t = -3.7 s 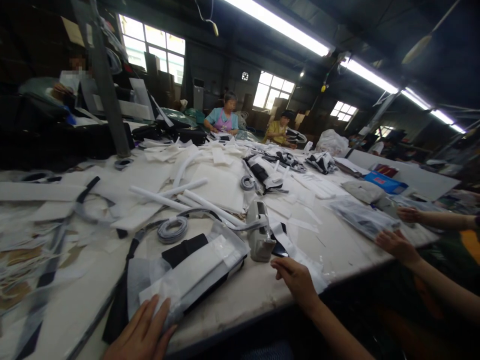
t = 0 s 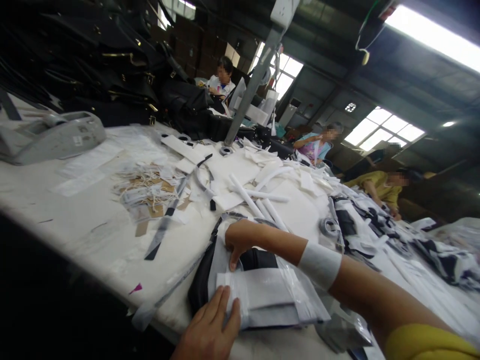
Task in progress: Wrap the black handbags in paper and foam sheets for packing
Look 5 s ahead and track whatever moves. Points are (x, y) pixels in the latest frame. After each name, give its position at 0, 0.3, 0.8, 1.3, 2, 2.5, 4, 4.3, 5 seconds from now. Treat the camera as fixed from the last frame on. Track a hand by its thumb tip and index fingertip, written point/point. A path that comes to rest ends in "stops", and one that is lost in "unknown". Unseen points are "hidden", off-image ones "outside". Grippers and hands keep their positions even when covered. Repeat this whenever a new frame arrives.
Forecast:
black handbag wrapped in white paper and foam: (255, 285) (251, 278) (241, 278) (233, 276) (230, 254) (240, 267) (253, 267) (253, 267) (284, 279)
brown hang tag with white string: hidden hidden hidden hidden hidden hidden hidden (179, 200) (154, 180)
left hand: (226, 319)/(237, 301) (227, 322)/(239, 302) (223, 320)/(238, 299) (225, 257)/(222, 241) (237, 235)/(222, 209) (255, 300)/(231, 249) (174, 197)/(170, 194) (188, 198)/(185, 192) (174, 98)/(175, 102)
right hand: (230, 271)/(238, 253) (232, 261)/(233, 247) (232, 269)/(231, 253) (302, 318)/(302, 292) (328, 300)/(309, 276) (309, 308)/(313, 283) unknown

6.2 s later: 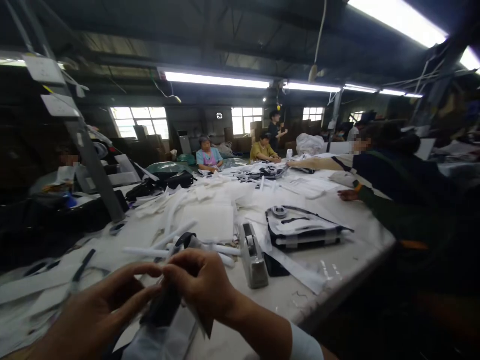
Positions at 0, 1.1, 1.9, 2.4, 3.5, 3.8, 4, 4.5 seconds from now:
black handbag wrapped in white paper and foam: (171, 305) (171, 305) (128, 354) outside (109, 359) stops
brown hang tag with white string: (203, 320) (214, 329) outside outside (150, 348) (157, 351) (143, 358) (104, 353)
right hand: (164, 270)/(161, 274) (167, 297)/(167, 304) (136, 328)/(129, 331) (126, 330)/(119, 333) (122, 358)/(124, 334) outside/(129, 333) outside/(135, 336) (112, 349)/(118, 292)

